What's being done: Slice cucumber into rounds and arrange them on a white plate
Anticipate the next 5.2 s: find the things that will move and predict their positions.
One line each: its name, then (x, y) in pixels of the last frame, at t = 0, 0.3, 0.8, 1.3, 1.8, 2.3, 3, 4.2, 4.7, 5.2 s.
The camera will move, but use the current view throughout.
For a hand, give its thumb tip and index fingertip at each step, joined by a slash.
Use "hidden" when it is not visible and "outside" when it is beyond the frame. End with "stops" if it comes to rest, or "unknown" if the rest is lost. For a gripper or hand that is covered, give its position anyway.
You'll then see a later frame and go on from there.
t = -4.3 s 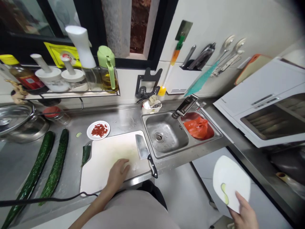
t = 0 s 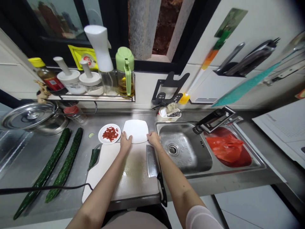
black-handled cleaver: (155, 170) (155, 170) (155, 170) (155, 170) (154, 168) (154, 169) (151, 170) (126, 168) (129, 172) (129, 172)
short cucumber piece: (94, 158) (94, 158) (94, 158) (97, 151) (95, 154) (102, 157) (119, 169) (121, 168) stops
right hand: (148, 134)/(148, 136) (147, 134)/(148, 136) (149, 134)/(149, 136) (158, 164)/(160, 164) (156, 176)/(157, 166) (156, 177)/(157, 166) (154, 175)/(154, 171) (133, 178)/(133, 174) (137, 184)/(135, 180) (136, 182)/(135, 179)

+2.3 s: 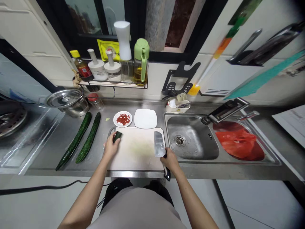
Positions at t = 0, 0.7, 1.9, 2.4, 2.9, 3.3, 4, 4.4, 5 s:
black-handled cleaver: (161, 151) (158, 151) (137, 146) (139, 149) (139, 149) (137, 146) stops
short cucumber piece: (117, 137) (131, 147) stops
left hand: (118, 138)/(116, 132) (132, 149)/(132, 143) stops
right hand: (163, 157)/(164, 149) (161, 155)/(161, 153) (143, 153)/(143, 151) (146, 158)/(145, 156) (146, 157)/(145, 156) (143, 153)/(142, 152) stops

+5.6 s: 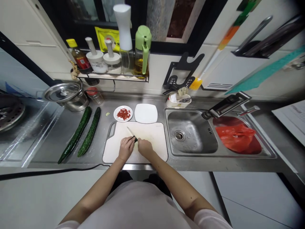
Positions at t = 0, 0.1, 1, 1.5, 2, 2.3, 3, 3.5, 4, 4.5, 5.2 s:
black-handled cleaver: (135, 137) (135, 138) (150, 140) (154, 142) (153, 141) (155, 140) (155, 140) (153, 140) (144, 138) (140, 140) (139, 142)
round cucumber slice: hidden hidden (145, 135) (144, 136) (132, 129) (121, 127) stops
left hand: (134, 142)/(136, 138) (134, 142)/(136, 138) (130, 136)/(129, 131) (141, 136)/(142, 133) (129, 129)/(130, 129) (118, 127)/(118, 126) (118, 125)/(119, 124) (120, 127)/(119, 123) (133, 142)/(134, 138) stops
right hand: (141, 143)/(139, 142) (141, 144)/(139, 143) (156, 146)/(155, 142) (156, 145)/(154, 138) (160, 146)/(158, 139) (162, 146)/(160, 138) (161, 146)/(160, 139) (159, 145)/(157, 141) (148, 144)/(148, 145) (145, 146)/(145, 147) (146, 150)/(145, 149)

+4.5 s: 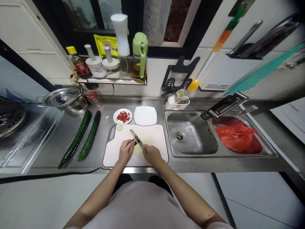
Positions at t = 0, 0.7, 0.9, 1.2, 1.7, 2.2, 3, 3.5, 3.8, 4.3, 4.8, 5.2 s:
right hand: (145, 148)/(145, 150) (146, 152)/(145, 152) (148, 155)/(147, 155) (148, 154)/(147, 154) (144, 149)/(143, 149) (141, 146)/(139, 146) (144, 151)/(142, 151) (143, 149)/(141, 149) (145, 152)/(143, 152) (147, 154)/(145, 154) (141, 147)/(141, 147) (144, 151)/(144, 151)

